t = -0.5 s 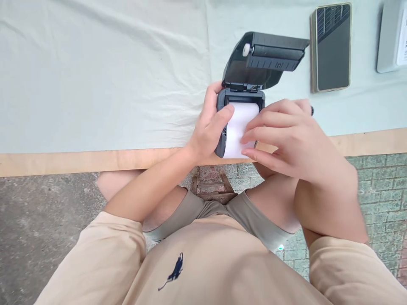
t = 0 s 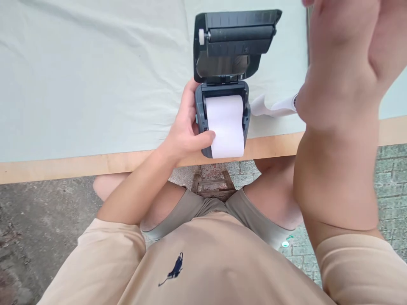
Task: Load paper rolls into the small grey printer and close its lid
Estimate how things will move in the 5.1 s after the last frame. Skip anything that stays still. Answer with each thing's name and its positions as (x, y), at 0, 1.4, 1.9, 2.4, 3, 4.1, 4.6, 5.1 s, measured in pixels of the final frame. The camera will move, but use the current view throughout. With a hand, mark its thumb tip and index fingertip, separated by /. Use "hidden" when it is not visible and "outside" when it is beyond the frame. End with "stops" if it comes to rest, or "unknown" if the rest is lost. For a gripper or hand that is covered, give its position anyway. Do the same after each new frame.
thick white paper roll with narrow core: (225, 112) (228, 143) (230, 144) (223, 113) (223, 112) hidden (309, 75) (309, 75)
thin white paper roll with black ribbed core: (285, 106) (285, 106) (285, 106) (285, 106) (285, 106) (285, 106) (285, 106) (292, 116)
left hand: (217, 138)/(207, 77) (203, 113)/(208, 78) (204, 112)/(212, 80) (200, 100)/(209, 79) (209, 112)/(209, 77) (209, 109)/(211, 78) (206, 105)/(213, 78) (201, 102)/(213, 78)

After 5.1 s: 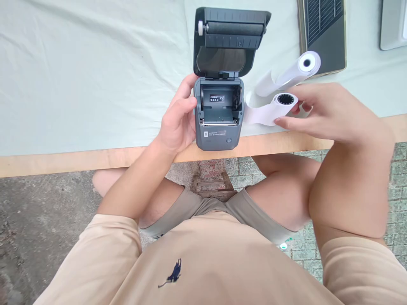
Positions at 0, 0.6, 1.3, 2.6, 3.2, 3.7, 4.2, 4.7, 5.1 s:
thin white paper roll with black ribbed core: (278, 106) (221, 108) (217, 106) (224, 139) (223, 106) (219, 136) (225, 105) (229, 111) (287, 118)
left hand: (197, 96)/(208, 74) (189, 88)/(209, 74) (212, 124)/(207, 75) (204, 108)/(210, 77) (198, 96)/(207, 76) (197, 91)/(205, 80) (208, 106)/(211, 78) stops
right hand: (279, 122)/(289, 115) (227, 119)/(229, 104) (233, 112)/(233, 98) (235, 133)/(226, 79) (243, 112)/(244, 71) (247, 109)/(259, 127) (233, 104)/(226, 95) (244, 115)/(236, 117) (293, 125)/(284, 109)

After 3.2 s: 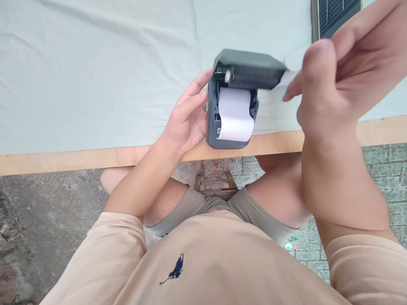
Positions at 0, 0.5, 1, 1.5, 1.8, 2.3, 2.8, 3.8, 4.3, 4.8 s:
thick white paper roll with narrow core: (291, 75) (291, 75) (291, 75) (291, 75) (291, 75) (291, 75) (271, 85) (233, 105) (234, 137) (236, 136)
thin white paper roll with black ribbed core: (234, 103) (230, 134) (235, 103) (240, 108) (300, 115) (309, 113) stops
left hand: (210, 93)/(217, 72) (209, 87)/(216, 76) (219, 103)/(221, 74) (217, 103)/(222, 77) (220, 102)/(224, 75) (226, 99)/(226, 75) (224, 102)/(224, 74) (229, 127)/(224, 72) (227, 114)/(221, 78) (225, 111)/(221, 78)
right hand: (254, 109)/(257, 67) (262, 106)/(272, 124) (244, 101)/(237, 92) (255, 113)/(247, 115) (306, 123)/(297, 106) (322, 85)/(334, 46) unknown

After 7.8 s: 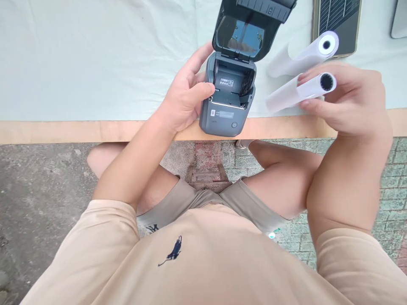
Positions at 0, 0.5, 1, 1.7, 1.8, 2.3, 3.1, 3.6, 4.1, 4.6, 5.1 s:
thin white paper roll with black ribbed core: (310, 88) (279, 99) (231, 92) (233, 87) (233, 85) (235, 87) (225, 122) (220, 122) (224, 122) (228, 89) (235, 88)
left hand: (220, 86)/(224, 46) (220, 88)/(224, 50) (219, 84)/(225, 63) (220, 87)/(226, 57) (221, 89)/(226, 56) (219, 99)/(221, 57) (212, 104)/(223, 59) (215, 90)/(221, 62) (212, 88)/(216, 57) (211, 81)/(219, 54) (215, 88)/(219, 59)
right hand: (292, 109)/(299, 87) (266, 125)/(280, 90) (231, 103)/(233, 87) (238, 92)/(235, 78) (238, 93)/(237, 80) (233, 100)/(229, 82) (292, 26)/(273, 19) (223, 101)/(238, 66) (233, 118)/(240, 66) (234, 87)/(232, 88) (241, 99)/(239, 90)

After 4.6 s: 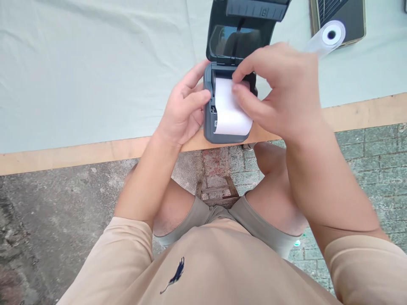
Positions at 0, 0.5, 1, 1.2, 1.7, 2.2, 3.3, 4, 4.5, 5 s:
thick white paper roll with narrow core: (325, 40) (325, 40) (325, 40) (325, 40) (315, 42) hidden (227, 124) (224, 131) (226, 133) (226, 94)
thin white paper roll with black ribbed core: (231, 93) (238, 92) (323, 82) (328, 79) (292, 71) (292, 71) (292, 71) (292, 71) (292, 71) hidden
left hand: (214, 88)/(219, 61) (219, 94)/(219, 65) (216, 88)/(222, 65) (218, 86)/(225, 63) (218, 90)/(222, 64) (217, 92)/(221, 66) (209, 88)/(225, 70) (204, 95)/(216, 67) (210, 98)/(215, 67) (204, 91)/(211, 65)
right hand: (238, 91)/(236, 91) (247, 101)/(243, 93) (312, 100)/(318, 73) (308, 101)/(313, 77) (314, 55)/(314, 30) unknown

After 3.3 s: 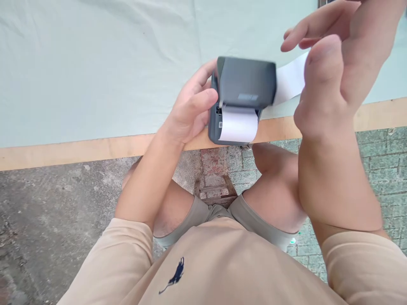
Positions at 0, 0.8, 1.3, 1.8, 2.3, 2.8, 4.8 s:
thick white paper roll with narrow core: (239, 124) (234, 130) (236, 132) (237, 92) (237, 96) (240, 98) (370, 58)
thin white paper roll with black ribbed core: (294, 76) (294, 76) (294, 76) hidden hidden hidden (260, 124)
left hand: (222, 84)/(236, 66) (212, 93)/(227, 63) (218, 95)/(225, 63) (212, 88)/(221, 60) (221, 87)/(227, 62) (224, 89)/(233, 63) (225, 91)/(236, 61)
right hand: (313, 39)/outside (247, 113)/(250, 68) (247, 129)/(246, 69) (273, 74)/(283, 88) (245, 99)/(233, 84) (248, 98)/(245, 100) (258, 127)/(274, 102)

